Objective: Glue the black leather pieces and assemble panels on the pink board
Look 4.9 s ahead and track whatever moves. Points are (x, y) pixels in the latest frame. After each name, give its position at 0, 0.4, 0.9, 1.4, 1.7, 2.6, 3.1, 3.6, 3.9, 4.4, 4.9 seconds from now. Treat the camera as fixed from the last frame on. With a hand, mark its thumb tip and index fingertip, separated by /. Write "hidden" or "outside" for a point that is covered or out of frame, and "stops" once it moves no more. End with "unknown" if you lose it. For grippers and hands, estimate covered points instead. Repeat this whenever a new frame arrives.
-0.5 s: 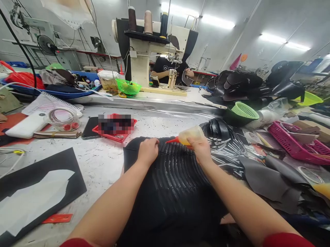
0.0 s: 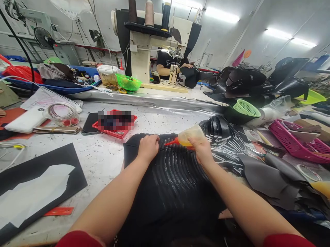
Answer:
glue squeeze bottle with red nozzle: (189, 137) (188, 141) (186, 147) (189, 155) (192, 161) (204, 178) (193, 135) (187, 134) (184, 137) (184, 140) (182, 146)
right hand: (188, 138)/(191, 135) (188, 142)/(190, 139) (187, 148)/(189, 143) (189, 157)/(192, 151) (194, 163)/(193, 157) (207, 181)/(205, 169) (192, 136)/(193, 134) (184, 134)/(188, 132) (183, 136)/(186, 135) (184, 140)/(185, 138) (182, 147)/(185, 144)

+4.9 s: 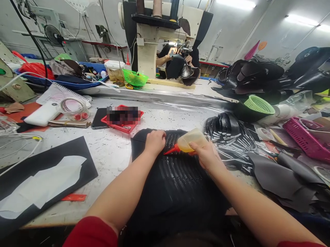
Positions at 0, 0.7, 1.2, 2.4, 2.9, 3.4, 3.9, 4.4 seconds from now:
glue squeeze bottle with red nozzle: (189, 141) (194, 154) (199, 160) (192, 129) (188, 129) (186, 135) (184, 143) (188, 153)
left hand: (162, 138)/(165, 137) (163, 137)/(166, 138) (163, 137)/(166, 137) (156, 133)/(160, 129) stops
right hand: (189, 142)/(192, 139) (194, 156)/(197, 150) (200, 162)/(198, 157) (191, 129)/(193, 128) (186, 129)/(189, 128) (185, 135)/(187, 133) (184, 144)/(186, 141) (187, 154)/(191, 149)

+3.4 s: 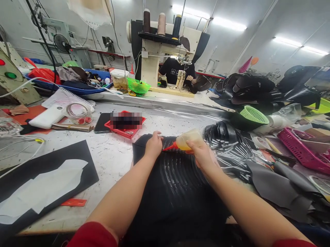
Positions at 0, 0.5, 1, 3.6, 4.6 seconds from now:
glue squeeze bottle with red nozzle: (187, 141) (185, 149) (189, 158) hidden hidden
fanned stack of black leather pieces: (176, 185) (176, 185) (176, 186) hidden (183, 181)
right hand: (187, 141)/(188, 139) (185, 149)/(187, 147) (189, 160)/(192, 155) outside (263, 153)/(261, 152)

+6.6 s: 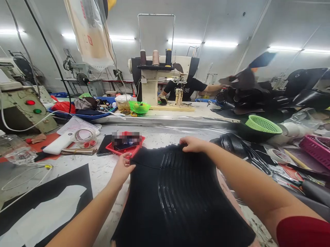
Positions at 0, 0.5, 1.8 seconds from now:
fanned stack of black leather pieces: (176, 192) (174, 155) (173, 135)
left hand: (136, 164)/(131, 153) (142, 134)/(139, 126) (164, 153)/(166, 152)
right hand: (185, 150)/(180, 147) (181, 125)/(177, 122) (191, 150)/(189, 154)

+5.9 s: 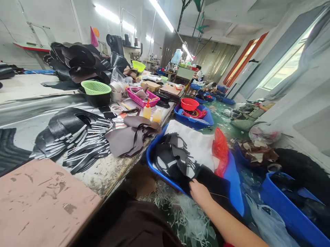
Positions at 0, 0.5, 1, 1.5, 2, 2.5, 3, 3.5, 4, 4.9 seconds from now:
black leather shoe upper panel: (210, 184) (207, 180) (136, 93) outside outside outside outside stops
right hand: (194, 188)/(189, 188) (200, 147)/(195, 150) (128, 79)/(104, 76) outside outside unknown

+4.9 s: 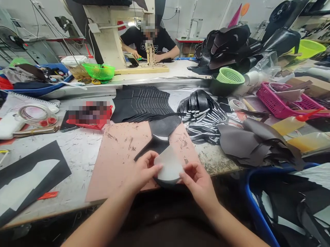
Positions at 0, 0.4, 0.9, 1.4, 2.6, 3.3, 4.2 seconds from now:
white reinforcement patch: (169, 165) (166, 172) (168, 161) (166, 172) (167, 173) (170, 172) (164, 171)
left hand: (166, 167)/(159, 165) (161, 164)/(159, 160) (165, 165)/(160, 167) (163, 167)/(162, 165) (166, 164)/(169, 163) (166, 163)/(169, 163) (155, 182)/(158, 170)
right hand: (180, 173)/(184, 172) (172, 181)/(170, 177) (177, 169)/(178, 159) (174, 172)/(172, 165) (176, 173)/(173, 176) (191, 169)/(190, 169) (167, 176)/(165, 162)

